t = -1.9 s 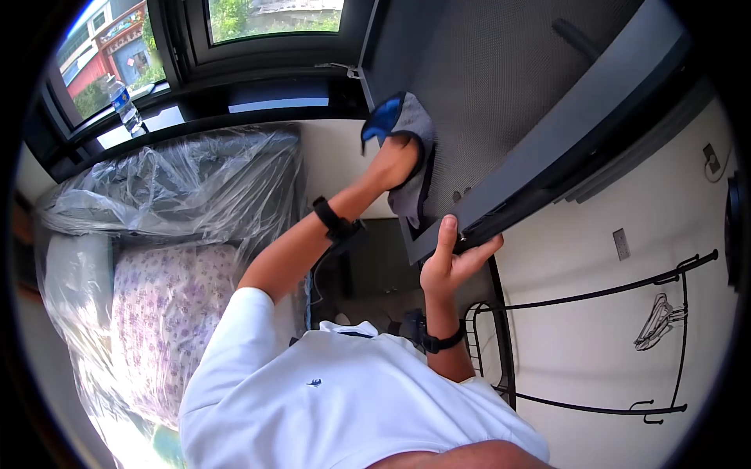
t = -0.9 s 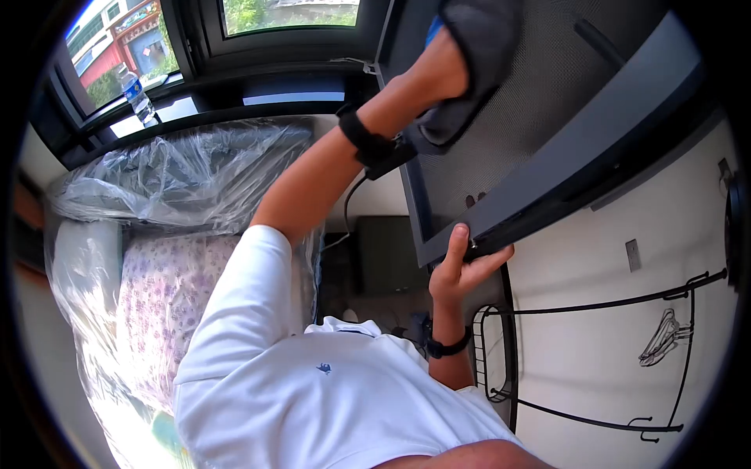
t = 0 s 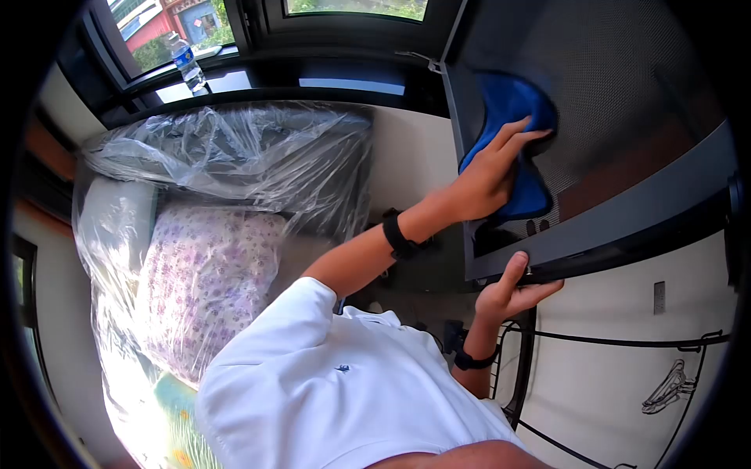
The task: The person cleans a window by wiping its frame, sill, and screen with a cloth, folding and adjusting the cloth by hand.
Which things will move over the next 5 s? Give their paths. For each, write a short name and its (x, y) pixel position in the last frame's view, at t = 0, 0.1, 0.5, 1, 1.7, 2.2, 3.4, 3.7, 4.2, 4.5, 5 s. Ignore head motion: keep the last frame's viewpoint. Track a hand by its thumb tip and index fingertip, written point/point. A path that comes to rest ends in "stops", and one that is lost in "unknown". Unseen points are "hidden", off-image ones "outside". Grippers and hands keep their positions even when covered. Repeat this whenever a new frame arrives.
blue and grey cleaning cloth: (512, 147) (482, 183) (513, 196) (458, 254) (293, 187) (284, 121) (278, 75) (279, 75) (310, 69) (315, 74) (374, 55)
dark-framed mesh window screen: (587, 129) (584, 136) (576, 128) (597, 127) (583, 105) stops
left hand: (503, 171)/(528, 137) (482, 171)/(496, 139) (528, 218)/(558, 191) (473, 228)/(481, 208) (299, 178)/(296, 149) (272, 110)/(244, 97) (283, 64)/(270, 46) (278, 66)/(273, 48) (316, 71)/(321, 47) (325, 64)/(336, 49) (351, 50)/(341, 40)
right hand: (527, 253)/(556, 250) (524, 253)/(555, 249) (551, 251)/(586, 257) (589, 248)/(618, 249) (290, 218)/(302, 169) (309, 128)/(305, 135) (288, 95)/(291, 77) (286, 92)/(291, 73) (317, 82)/(319, 62) (331, 63)/(340, 58) (394, 14)/(400, 12)

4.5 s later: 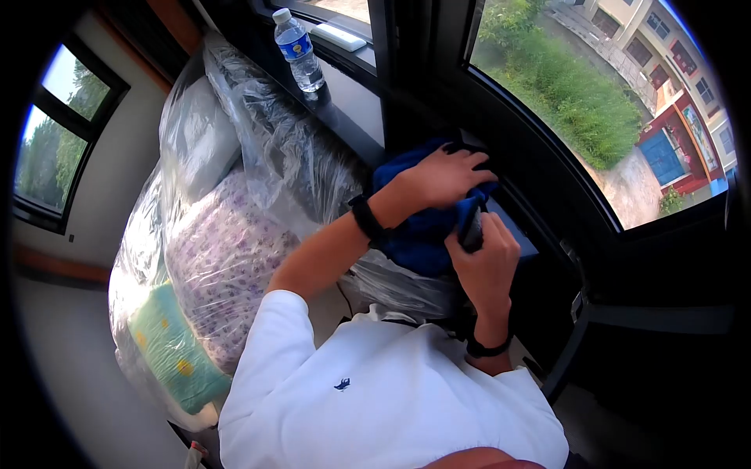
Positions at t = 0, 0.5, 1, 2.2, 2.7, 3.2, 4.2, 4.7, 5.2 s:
blue and grey cleaning cloth: (432, 211) (522, 251) (455, 177) (471, 180) (465, 167) (561, 259) (550, 263) (471, 208) (533, 275)
left hand: (462, 190)/(492, 174) (507, 201)/(509, 164) (439, 123)/(426, 94) (465, 144)/(450, 100) (454, 107)/(434, 74) (569, 238)/(566, 225) (539, 246)/(568, 244) (437, 177)/(441, 144) (502, 281)/(525, 268)
right hand: (455, 228)/(472, 229) (593, 246)/(607, 227) (525, 178)/(535, 163) (452, 230)/(476, 207) (450, 226)/(471, 202) (481, 247)/(506, 228) (533, 280)/(558, 263) (473, 252)/(480, 235) (521, 287)/(568, 264)

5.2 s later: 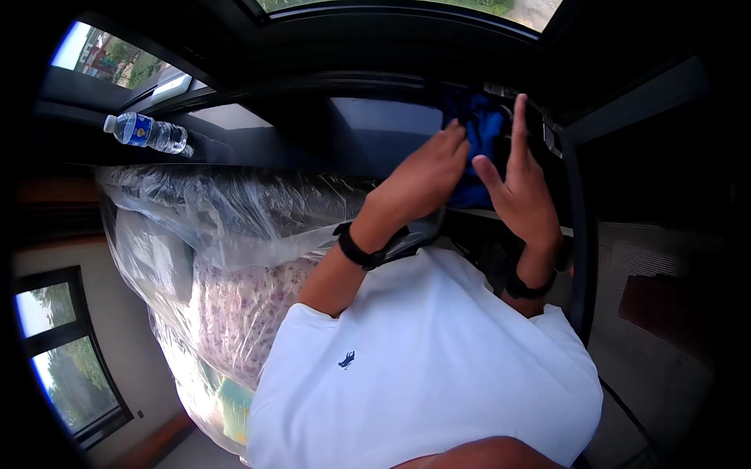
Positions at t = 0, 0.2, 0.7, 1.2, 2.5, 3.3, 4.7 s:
blue and grey cleaning cloth: (475, 141) (484, 146) (343, 153) (381, 162) (295, 173) (248, 141) (319, 114)
left hand: (453, 168)/(465, 140) (465, 175)/(480, 147) (315, 190)/(293, 172) (395, 206)/(357, 146) (294, 198)/(245, 172) (222, 124)/(196, 128) (325, 120)/(313, 83)
right hand: (466, 163)/(502, 104) (474, 145)/(517, 97) (327, 159)/(314, 129) (399, 176)/(369, 152) (322, 194)/(309, 146) (298, 199)/(271, 164) (332, 139)/(322, 113)

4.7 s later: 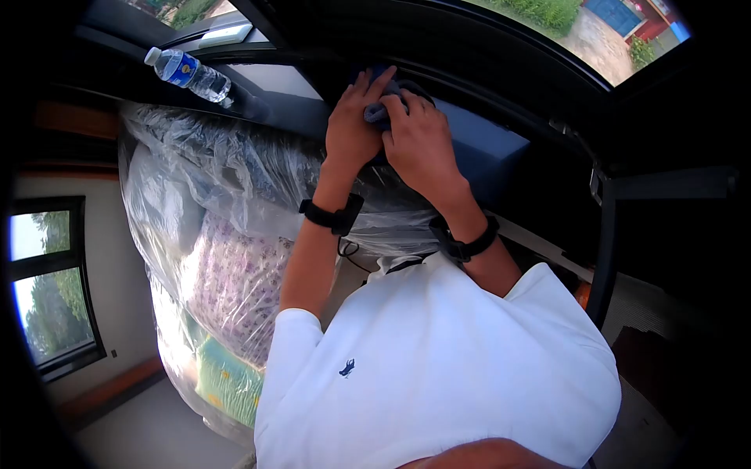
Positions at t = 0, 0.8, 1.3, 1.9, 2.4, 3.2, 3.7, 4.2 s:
blue and grey cleaning cloth: (385, 100) (532, 198) (431, 148) (519, 204) (455, 172) (481, 180) (481, 182) (361, 170)
left hand: (387, 107)/(385, 67) (510, 223)/(515, 183) (382, 135)/(369, 127) (507, 183)/(532, 155) (444, 120)/(418, 102) (470, 153)/(460, 112) (462, 203)/(434, 134) (347, 210)/(329, 185)
right hand: (393, 128)/(390, 100) (537, 204)/(545, 180) (477, 143)/(472, 113) (534, 210)/(543, 168) (481, 193)/(493, 151) (518, 174)/(549, 148) (506, 171)/(542, 148) (371, 144)/(390, 109)

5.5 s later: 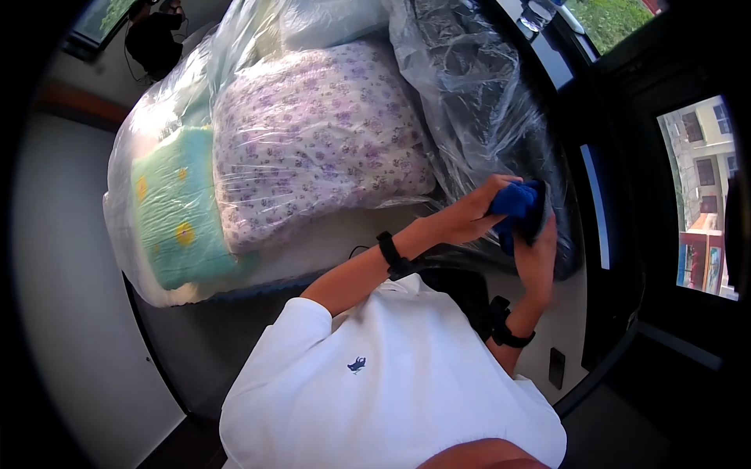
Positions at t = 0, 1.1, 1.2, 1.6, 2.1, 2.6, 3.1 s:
blue and grey cleaning cloth: (519, 211) (292, 160) (304, 147) (323, 168) (342, 176) (293, 184) (319, 196)
left hand: (501, 216)/(514, 186) (275, 151)/(266, 138) (295, 164)/(289, 148) (292, 181)/(284, 179) (333, 172)/(326, 164) (279, 212)/(268, 204) (300, 202)/(293, 199)
right hand: (507, 223)/(527, 198) (329, 159)/(334, 155) (331, 161)/(337, 157) (325, 187)/(342, 157) (344, 188)/(370, 167) (285, 200)/(270, 171) (321, 207)/(307, 185)

